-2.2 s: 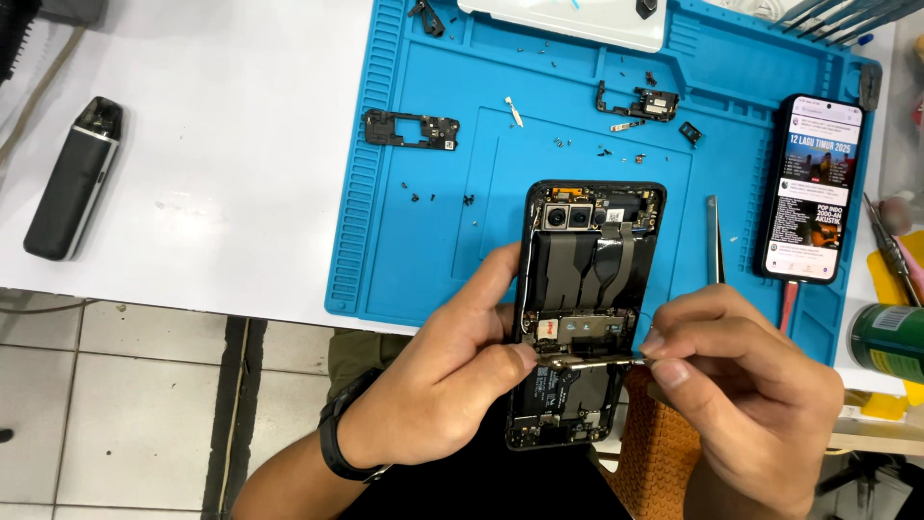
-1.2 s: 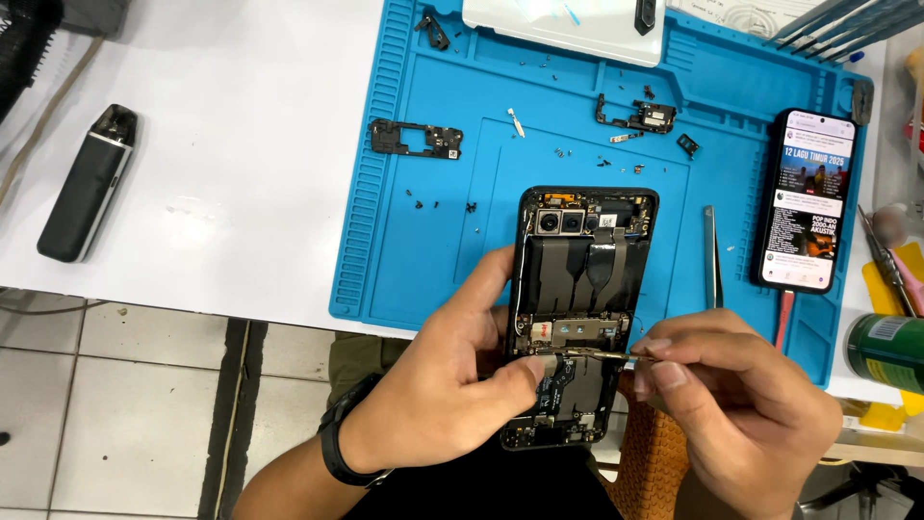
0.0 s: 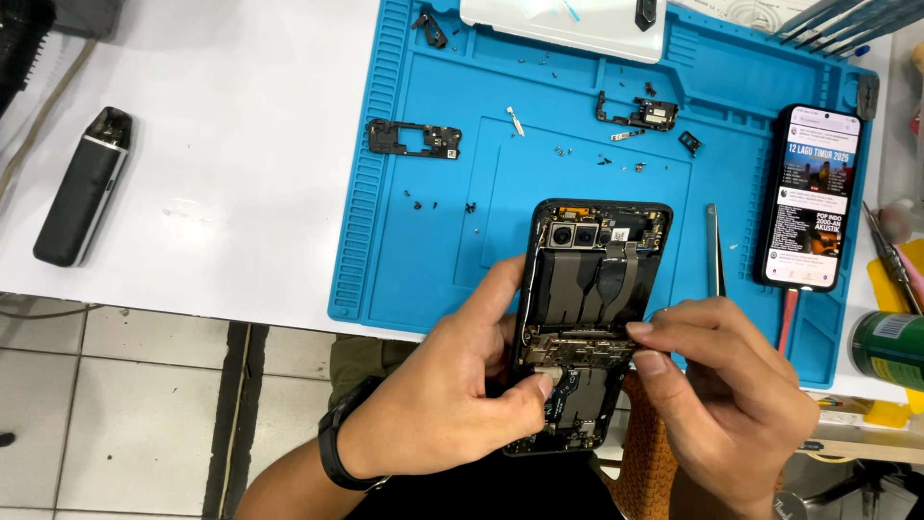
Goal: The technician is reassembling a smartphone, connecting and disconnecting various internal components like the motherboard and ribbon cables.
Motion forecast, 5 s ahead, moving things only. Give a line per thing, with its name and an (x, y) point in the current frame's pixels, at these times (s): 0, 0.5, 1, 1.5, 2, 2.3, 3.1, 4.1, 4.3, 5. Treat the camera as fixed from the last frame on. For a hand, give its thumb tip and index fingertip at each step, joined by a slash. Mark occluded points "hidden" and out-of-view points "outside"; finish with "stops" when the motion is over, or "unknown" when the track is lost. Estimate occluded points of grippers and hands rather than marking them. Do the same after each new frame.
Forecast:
left hand: (556, 375)/(571, 261) (544, 349)/(571, 260) (543, 343)/(567, 257) (552, 347)/(579, 258) (553, 354)/(581, 265) (548, 349)/(583, 266) (555, 357)/(590, 268) (545, 344)/(567, 254) stops
right hand: (642, 343)/(644, 334) (641, 343)/(646, 328) (648, 348)/(662, 341) (640, 353)/(647, 319) (651, 357)/(641, 322) (652, 363)/(635, 325) (650, 360)/(646, 318) (684, 403)/(648, 341) (694, 405)/(644, 334) (704, 399)/(650, 329)

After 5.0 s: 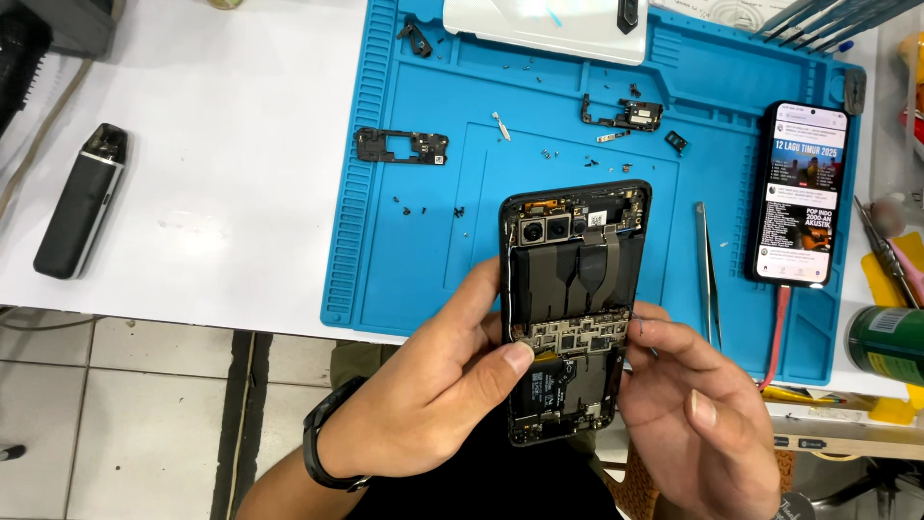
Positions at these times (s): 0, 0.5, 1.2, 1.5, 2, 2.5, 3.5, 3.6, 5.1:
opened black smartphone: (572, 315) (570, 316) (580, 325) (576, 323) (575, 329) (580, 334) (578, 336) (576, 335) (558, 322)
phone motherboard: (573, 335) (570, 336) (577, 344) (573, 342) (572, 348) (574, 355) (574, 357) (573, 355) (561, 345)
left hand: (527, 344)/(550, 252) (527, 340)/(547, 251) (545, 346)/(563, 263) (535, 337)/(558, 265) (538, 373)/(562, 281) (544, 388)/(553, 256) (545, 375)/(555, 290) (546, 371)/(551, 296) (541, 352)/(538, 289)
right hand: (694, 395)/(640, 327) (660, 394)/(644, 324) (615, 353)/(648, 281) (611, 353)/(647, 282) (608, 356)/(646, 284) (611, 361)/(651, 286) (610, 361)/(649, 289) (608, 361)/(647, 289) (618, 365)/(630, 319)

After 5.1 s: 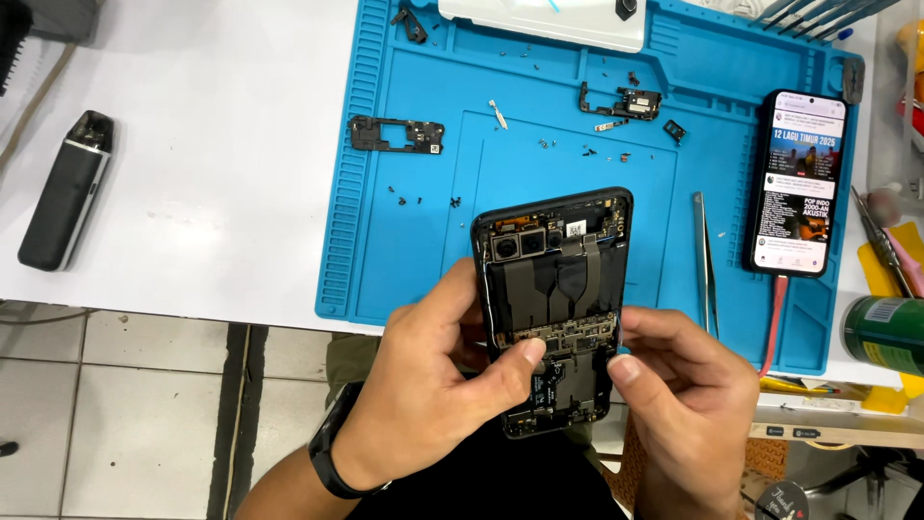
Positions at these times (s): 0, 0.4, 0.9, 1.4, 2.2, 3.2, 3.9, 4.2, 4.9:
opened black smartphone: (554, 313) (553, 311) (539, 311) (538, 311) (537, 307) (535, 309) (544, 309) (543, 310) (554, 311)
phone motherboard: (557, 337) (556, 334) (542, 336) (541, 338) (539, 334) (538, 334) (545, 335) (545, 336) (557, 336)
left hand: (537, 344)/(534, 281) (545, 342)/(537, 271) (546, 333)/(527, 253) (547, 345)/(519, 267) (543, 341)/(518, 275) (544, 336)/(516, 273) (551, 344)/(523, 274) (551, 340)/(526, 266) (536, 337)/(529, 276)
right hand: (614, 357)/(626, 311) (609, 355)/(626, 316) (611, 368)/(621, 326) (594, 351)/(613, 320) (592, 350)/(604, 315) (596, 353)/(603, 315) (591, 344)/(601, 317) (594, 350)/(608, 319) (611, 350)/(621, 313)

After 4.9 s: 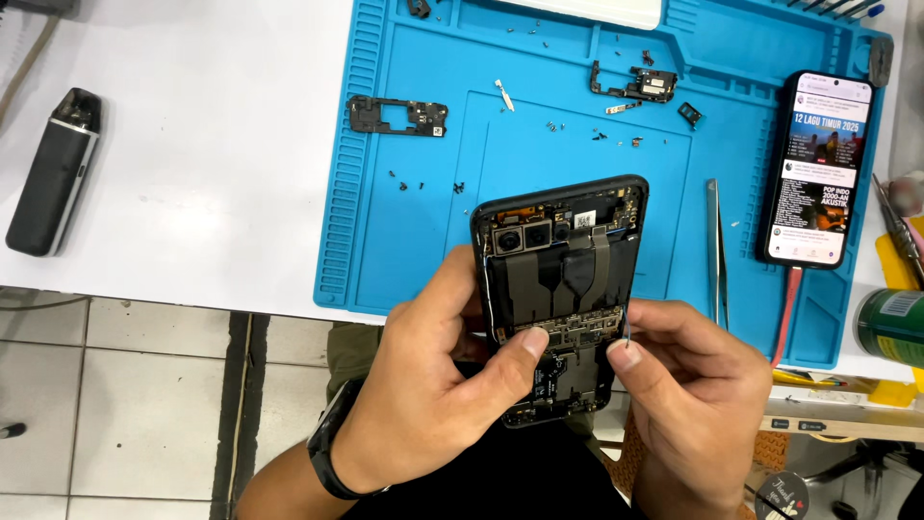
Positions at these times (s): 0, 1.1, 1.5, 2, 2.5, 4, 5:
opened black smartphone: (559, 302) (566, 303) (563, 302) (566, 300) (568, 306) (558, 295) (574, 290)
phone motherboard: (562, 328) (567, 331) (564, 329) (565, 329) (567, 333) (561, 318) (574, 312)
left hand: (540, 330)/(533, 266) (548, 335)/(537, 282) (546, 334)/(538, 275) (545, 336)/(533, 292) (550, 339)/(534, 301) (547, 323)/(535, 272) (556, 321)/(539, 275)
right hand: (616, 342)/(628, 304) (620, 342)/(628, 306) (621, 343)/(629, 307) (613, 334)/(623, 304) (612, 337)/(620, 306) (582, 351)/(613, 274) (582, 328)/(596, 277)

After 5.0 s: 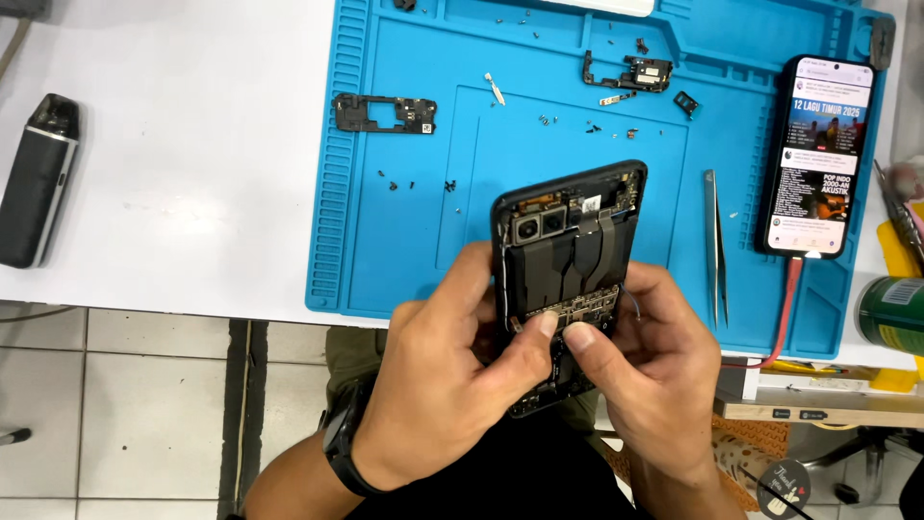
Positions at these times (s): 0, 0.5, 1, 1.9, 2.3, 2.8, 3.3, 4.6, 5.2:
opened black smartphone: (567, 289) (563, 289) (565, 290) (559, 307) (569, 307) stops
phone motherboard: (567, 312) (564, 310) (565, 313) (560, 329) (564, 333) stops
left hand: (549, 322)/(531, 276) (546, 325)/(530, 270) (548, 325)/(532, 278) (535, 330)/(539, 259) (534, 329)/(543, 267) (545, 333)/(541, 275) (555, 336)/(539, 285) (554, 368)/(552, 270) (546, 335)/(545, 274)
right hand: (576, 327)/(590, 274) (574, 325)/(591, 275) (570, 329)/(588, 276) (614, 354)/(608, 279) (611, 343)/(609, 283) (610, 349)/(612, 289) (611, 350)/(610, 291) (620, 339)/(619, 284) (614, 346)/(617, 286)

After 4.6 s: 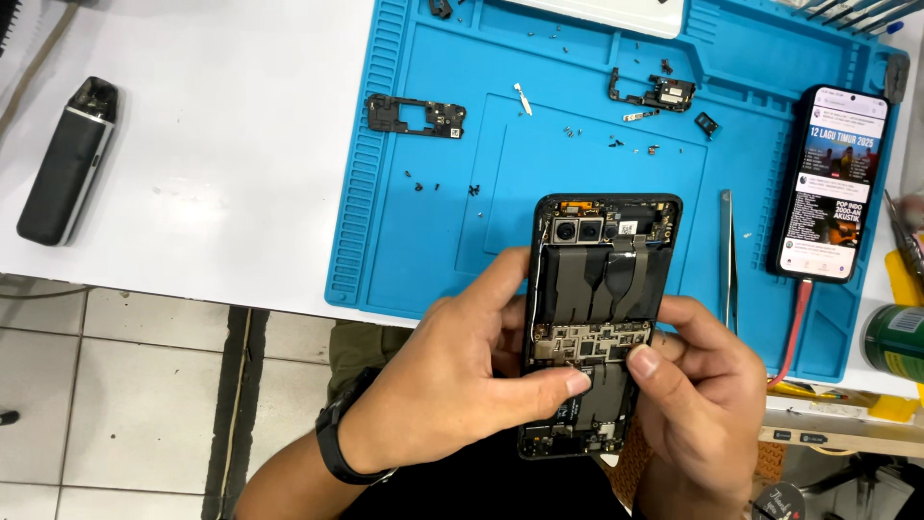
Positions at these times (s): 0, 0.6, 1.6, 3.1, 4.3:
opened black smartphone: (595, 324) (590, 322) (618, 312) (571, 329) (573, 294)
phone motherboard: (591, 342) (586, 344) (615, 333) (574, 325) (576, 299)
small black ribbon cable: hidden hidden (593, 209) (593, 209) (735, 235)
left hand: (582, 374)/(581, 278) (576, 341)/(574, 282) (559, 380)/(608, 280) (539, 342)/(534, 235) (526, 293)/(542, 196)
right hand: (639, 351)/(639, 297) (632, 358)/(636, 299) (592, 340)/(621, 281) (605, 437)/(613, 329) (740, 258)/(742, 250)

